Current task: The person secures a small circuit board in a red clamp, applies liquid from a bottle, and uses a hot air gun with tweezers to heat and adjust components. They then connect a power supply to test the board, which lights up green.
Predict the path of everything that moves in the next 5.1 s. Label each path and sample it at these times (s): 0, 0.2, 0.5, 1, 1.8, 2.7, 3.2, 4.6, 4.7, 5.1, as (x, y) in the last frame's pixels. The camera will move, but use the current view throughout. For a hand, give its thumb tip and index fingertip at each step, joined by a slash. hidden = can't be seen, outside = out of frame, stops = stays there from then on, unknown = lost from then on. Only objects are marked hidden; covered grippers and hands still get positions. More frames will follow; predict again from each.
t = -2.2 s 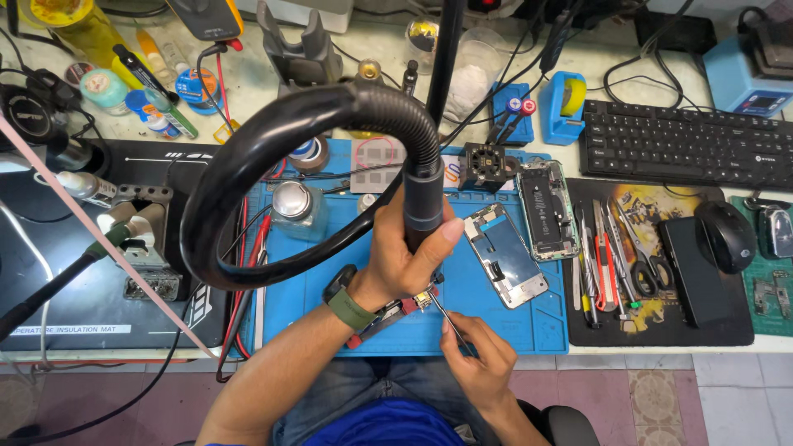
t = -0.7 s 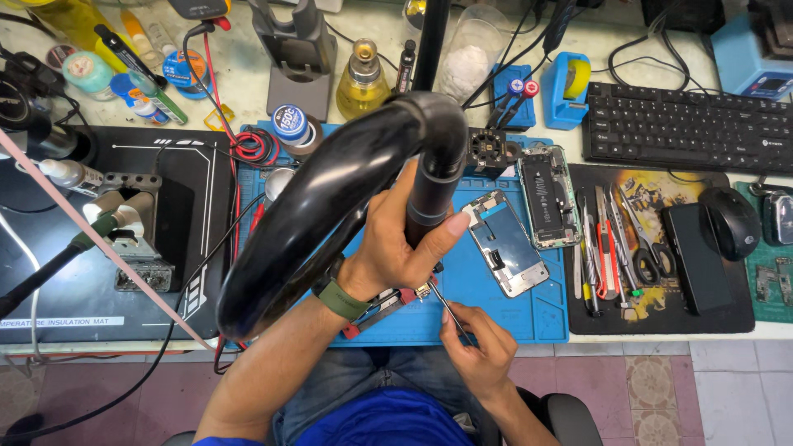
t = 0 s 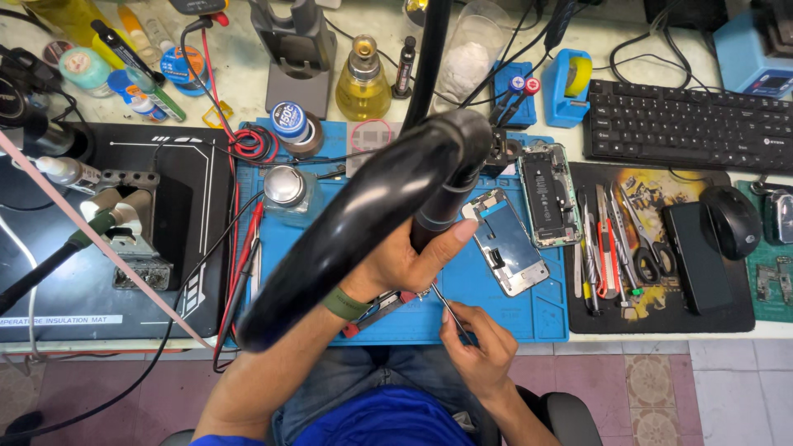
black hot air gun with hose: (437, 213) (438, 200) (413, 203) (424, 199) (417, 202) (413, 194) (443, 187) (463, 221) (464, 220) (452, 219)
metal tweezers: (452, 316) (451, 313) (449, 311) (450, 313) (453, 290) (459, 303) (454, 310) (461, 323) (466, 328) (460, 323)
left hand: (473, 232)/(459, 181) (470, 227)/(459, 201) (453, 216)/(438, 190) (461, 215)/(453, 195) (454, 216)/(444, 172) (451, 202)/(435, 192) (466, 203)/(455, 161) (477, 234)/(457, 204) (475, 231)/(455, 201) (458, 248)/(432, 212)
right hand: (445, 312)/(449, 301) (444, 312)/(448, 301) (443, 311)/(449, 299) (444, 312)/(448, 300) (451, 294)/(450, 289) (446, 296)/(450, 284) (440, 298)/(445, 289) (445, 309)/(451, 302) stops

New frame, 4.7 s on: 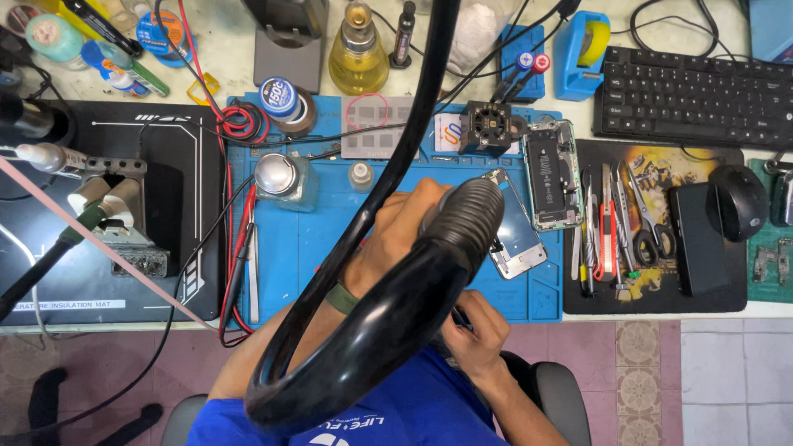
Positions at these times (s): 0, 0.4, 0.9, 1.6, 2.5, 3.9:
black hot air gun with hose: (461, 221) (448, 223) (464, 220) (436, 233) (430, 222) (428, 237)
left hand: (472, 232)/(453, 200) (453, 253)/(428, 216) (492, 255)/(454, 241) (469, 252)/(451, 217) (469, 252)/(441, 232) (472, 247)/(450, 220)

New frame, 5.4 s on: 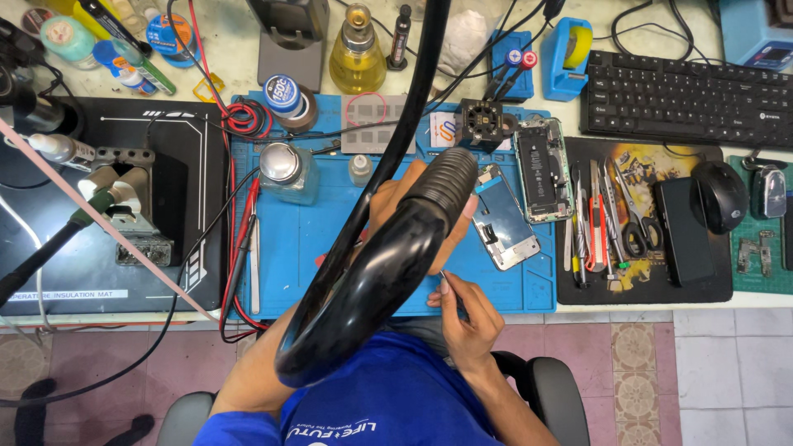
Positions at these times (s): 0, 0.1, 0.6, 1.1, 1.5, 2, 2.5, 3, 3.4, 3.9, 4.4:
black hot air gun with hose: (444, 190) (436, 183) (470, 200) (419, 211) (416, 182) (415, 184) (418, 188) (428, 193) (424, 200) (431, 196) (422, 205)
metal tweezers: (452, 291) (451, 289) (462, 308) (449, 285) (441, 273) (442, 279) (443, 277) (447, 284) stops
left hand: (452, 224)/(426, 214) (435, 234)/(410, 225) (475, 210)/(451, 202) (460, 214)/(440, 200) (456, 203)/(424, 157) (440, 204)/(417, 173) (446, 207)/(423, 176) (455, 211)/(433, 179) (449, 218)/(425, 185) (462, 215)/(435, 178) (451, 222)/(426, 190)

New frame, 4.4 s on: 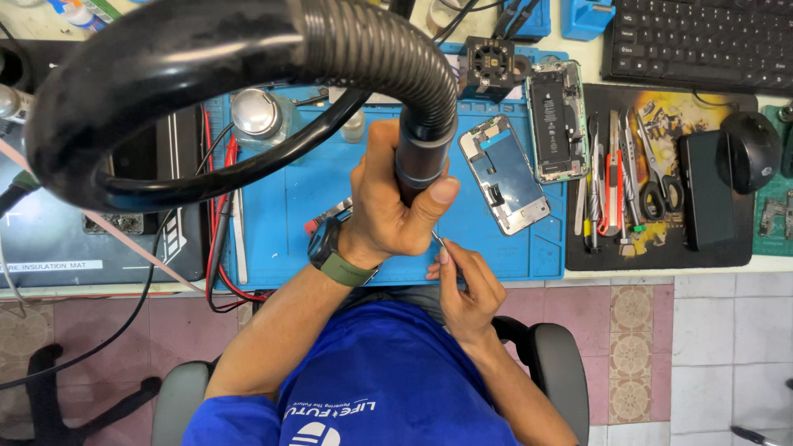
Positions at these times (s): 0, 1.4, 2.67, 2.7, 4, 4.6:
left hand: (455, 182)/(425, 143) (462, 174)/(433, 122) (468, 189)/(437, 142) (471, 189)/(439, 143) (460, 173)/(428, 122) (468, 172)/(435, 126)

